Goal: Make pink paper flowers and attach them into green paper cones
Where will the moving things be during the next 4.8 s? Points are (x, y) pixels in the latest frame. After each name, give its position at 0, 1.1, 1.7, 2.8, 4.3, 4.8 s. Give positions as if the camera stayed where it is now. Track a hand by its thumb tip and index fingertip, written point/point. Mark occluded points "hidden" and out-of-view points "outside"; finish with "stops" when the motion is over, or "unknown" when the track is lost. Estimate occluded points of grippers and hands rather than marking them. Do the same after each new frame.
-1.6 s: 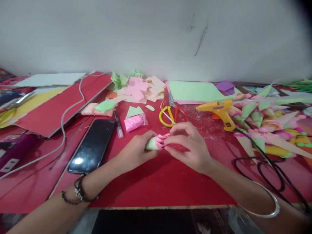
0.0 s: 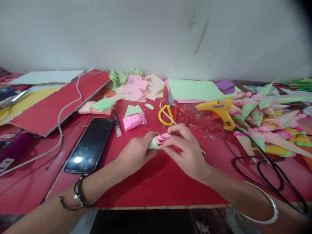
green paper cone with pink flower: (157, 142) (159, 156) (163, 146) (161, 142) (158, 146) (159, 139)
left hand: (155, 149)/(159, 138) (166, 161)/(168, 132) (159, 151)/(160, 132) (149, 138)/(151, 141) (150, 139)/(152, 141) (159, 146)/(162, 142)
right hand: (163, 144)/(162, 148) (158, 165)/(151, 147) (160, 154)/(158, 141) (157, 150)/(153, 138) (157, 152)/(157, 149) (156, 155)/(155, 155)

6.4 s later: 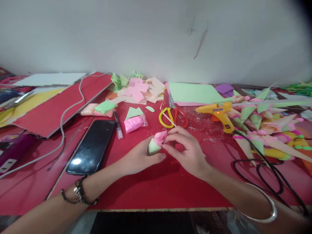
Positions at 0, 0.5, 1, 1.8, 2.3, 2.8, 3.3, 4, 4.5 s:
left hand: (166, 153)/(168, 145) (163, 153)/(164, 146) (163, 155)/(164, 148) (160, 148)/(161, 139) (159, 149)/(162, 140) (160, 150)/(162, 141) (161, 151)/(161, 144) stops
right hand: (165, 145)/(163, 145) (163, 147)/(162, 148) (162, 151)/(161, 153) (166, 142)/(165, 143) (166, 145)/(163, 149) (166, 146)/(162, 149) (165, 145)/(165, 145) (167, 148)/(164, 149) (164, 147)/(165, 148)

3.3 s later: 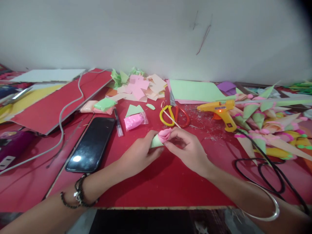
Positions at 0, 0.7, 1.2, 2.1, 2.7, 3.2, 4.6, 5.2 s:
green paper cone with pink flower: (160, 138) (159, 140) (159, 138) (159, 141) (161, 147) (167, 144) (167, 137) (170, 154)
left hand: (161, 149)/(161, 142) (163, 149)/(164, 144) (162, 147)/(162, 143) (162, 149)/(163, 144) (165, 155)/(164, 156) (160, 149)/(162, 142) (141, 125)/(140, 120) (135, 130)/(138, 114)
right hand: (165, 143)/(166, 143) (168, 147)/(165, 147) (165, 145)/(166, 146) (163, 147)/(162, 148) (162, 159)/(160, 136) (165, 151)/(162, 140) (164, 140)/(167, 148) (168, 134)/(174, 142)

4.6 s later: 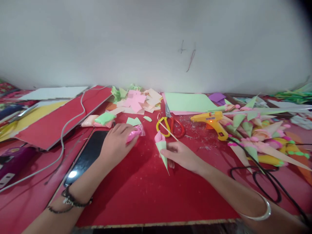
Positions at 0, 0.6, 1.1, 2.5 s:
green paper cone with pink flower: (162, 149) (165, 166) stops
plastic bag of pink clay: (134, 134) (137, 135) (151, 149) (153, 155)
left hand: (139, 137)/(138, 133) (134, 142)/(137, 127) (146, 158)/(152, 143) (151, 157)/(155, 146)
right hand: (161, 151)/(164, 159) (165, 145)/(170, 154) (161, 151)/(156, 148) (160, 157)/(163, 164)

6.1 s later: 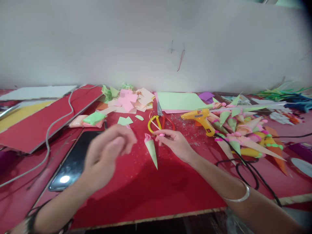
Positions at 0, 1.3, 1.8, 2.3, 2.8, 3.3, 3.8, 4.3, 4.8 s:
green paper cone with pink flower: (151, 149) (148, 142) (153, 143) (153, 145) (147, 146) (146, 145) stops
small pink clay ball: (162, 135) (164, 135) (162, 131) (161, 132) (160, 133) (157, 137) stops
right hand: (158, 136)/(155, 135) (162, 131)/(157, 137) (163, 130)/(162, 131) (160, 137)/(155, 135) (161, 135)/(157, 130) (159, 140)/(155, 135) stops

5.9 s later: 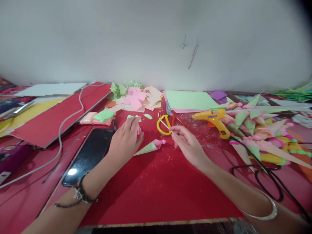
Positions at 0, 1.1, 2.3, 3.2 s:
plastic bag of pink clay: (137, 131) (155, 152) (141, 138) (125, 142)
left hand: (142, 132)/(140, 119) (154, 150)/(161, 132) (144, 139)/(142, 124) (157, 148)/(155, 136)
right hand: (172, 134)/(169, 131) (158, 154)/(155, 152) (166, 142)/(165, 144) (166, 142)/(165, 139)

